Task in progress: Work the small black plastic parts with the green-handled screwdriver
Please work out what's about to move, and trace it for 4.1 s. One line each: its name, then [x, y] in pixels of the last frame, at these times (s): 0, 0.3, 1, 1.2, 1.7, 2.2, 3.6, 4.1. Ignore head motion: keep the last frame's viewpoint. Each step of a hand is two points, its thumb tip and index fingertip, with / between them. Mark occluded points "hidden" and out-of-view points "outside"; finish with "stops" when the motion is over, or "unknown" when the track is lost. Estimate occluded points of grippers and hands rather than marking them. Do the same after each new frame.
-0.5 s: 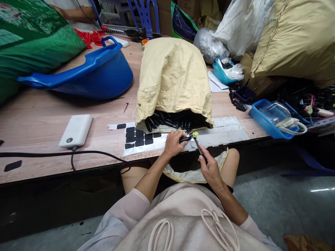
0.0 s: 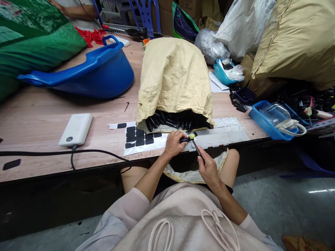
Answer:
small hammer with yellow-green head: [197, 149] [197, 148] [199, 146] [197, 148] [195, 148] [197, 147] [208, 141] [208, 142]
slim black plastic part: [185, 140] [186, 140] [185, 141] [186, 140] [184, 140] [185, 140] [189, 152] hidden
left hand: [185, 142]/[187, 139] [186, 142]/[186, 139] [186, 142]/[186, 140] [186, 142]/[186, 140] [186, 142]/[185, 139] [186, 142]/[185, 134] [190, 152]/[189, 151] [187, 164]/[187, 162]
right hand: [200, 156]/[196, 144] [200, 157]/[196, 145] [201, 156]/[199, 144] [200, 157]/[196, 145] [199, 158]/[196, 145] [200, 157]/[196, 145] [208, 148]/[208, 139] [208, 148]/[207, 139]

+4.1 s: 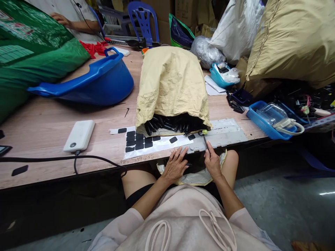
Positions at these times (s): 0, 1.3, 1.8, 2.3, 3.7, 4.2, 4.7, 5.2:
small hammer with yellow-green head: [206, 144] [205, 143] [205, 143] [205, 143] [205, 143] [205, 143] [206, 146] [199, 149]
slim black plastic part: hidden [166, 129] [183, 141] stops
left hand: [187, 166]/[186, 164] [168, 132]/[167, 130] [183, 143]/[183, 141] stops
right hand: [207, 150]/[206, 141] [206, 150]/[205, 141] [206, 150]/[205, 141] [206, 151]/[205, 141] [206, 151]/[205, 141] [207, 151]/[205, 141] [206, 152]/[205, 143] [200, 156]/[198, 145]

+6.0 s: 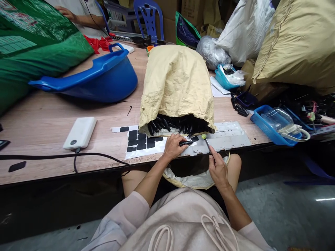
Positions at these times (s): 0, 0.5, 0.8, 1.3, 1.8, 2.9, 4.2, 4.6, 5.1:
small hammer with yellow-green head: [208, 147] [206, 147] [206, 146] [206, 145] [206, 145] [201, 150] [205, 148] stops
slim black plastic part: hidden hidden hidden hidden [172, 131] [184, 142] [184, 143] [184, 145] hidden
left hand: [186, 145]/[186, 142] [185, 146]/[185, 142] [189, 152]/[188, 148] [192, 167]/[192, 163] [173, 132]/[171, 128] [185, 144]/[185, 141] [185, 145]/[184, 142] [185, 146]/[184, 144] [191, 170]/[191, 164]
right hand: [212, 155]/[210, 145] [209, 154]/[208, 144] [209, 154]/[207, 144] [209, 154]/[208, 144] [209, 154]/[207, 144] [202, 158]/[201, 147] [209, 156]/[206, 146] [209, 153]/[207, 144] [209, 154]/[207, 144]

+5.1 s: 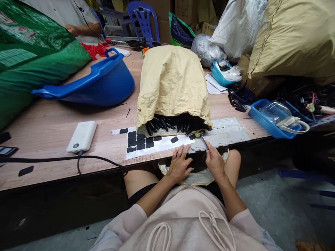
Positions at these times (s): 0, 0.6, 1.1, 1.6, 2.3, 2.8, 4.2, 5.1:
small hammer with yellow-green head: [205, 143] [205, 142] [205, 143] [205, 143] [205, 143] [195, 148] [200, 147] hidden
slim black plastic part: hidden [164, 126] [165, 127] [181, 140] [181, 140] [181, 140] [183, 140] [182, 143]
left hand: [191, 168]/[191, 162] [168, 126]/[164, 127] [167, 131]/[165, 132] [180, 143]/[179, 142] [180, 143]/[180, 140] [179, 143]/[181, 140] [181, 140]/[183, 139] [183, 144]/[184, 141]
right hand: [208, 151]/[206, 141] [208, 151]/[206, 141] [208, 151]/[206, 141] [208, 151]/[206, 140] [208, 150]/[206, 140] [198, 154]/[194, 146] [201, 154]/[199, 145] unknown

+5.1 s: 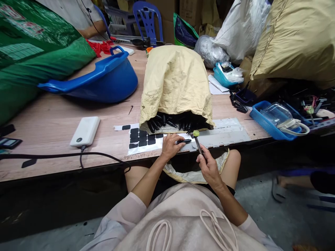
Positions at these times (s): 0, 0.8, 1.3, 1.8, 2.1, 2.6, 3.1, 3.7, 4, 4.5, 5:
small hammer with yellow-green head: hidden [193, 149] [209, 142] [208, 142] [207, 142] [207, 141] [207, 142] [200, 146] [195, 148] [193, 147] [206, 143]
slim black plastic part: [183, 142] [181, 141] [184, 142] [188, 152] hidden hidden hidden hidden hidden hidden hidden
slim black plastic part: hidden hidden hidden hidden hidden [161, 120] [184, 140] [185, 140] [183, 140] [183, 139] [186, 140]
left hand: [184, 143]/[185, 140] [184, 143]/[184, 140] [184, 144]/[185, 140] [188, 155]/[188, 151] [195, 161]/[194, 154] [165, 121]/[162, 121] [182, 144]/[182, 142] [185, 142]/[184, 140] stops

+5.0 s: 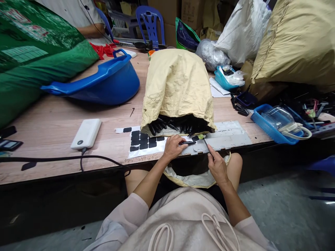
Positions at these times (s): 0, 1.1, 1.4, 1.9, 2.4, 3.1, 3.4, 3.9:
small hammer with yellow-green head: [207, 146] [204, 145] [205, 145] [205, 146] [205, 146] [205, 148] [202, 150] [201, 152]
slim black plastic part: hidden hidden [152, 130] [162, 139] [173, 143] [186, 143] stops
left hand: [186, 144]/[186, 143] [193, 163]/[193, 162] [156, 131]/[151, 128] [166, 140]/[160, 132] [173, 146]/[175, 140] [186, 146]/[186, 143] stops
right hand: [210, 154]/[207, 145] [208, 154]/[206, 144] [208, 154]/[206, 144] [207, 154]/[205, 144] [208, 154]/[205, 144] [207, 157]/[206, 146] [204, 159]/[201, 147] [203, 160]/[199, 148]

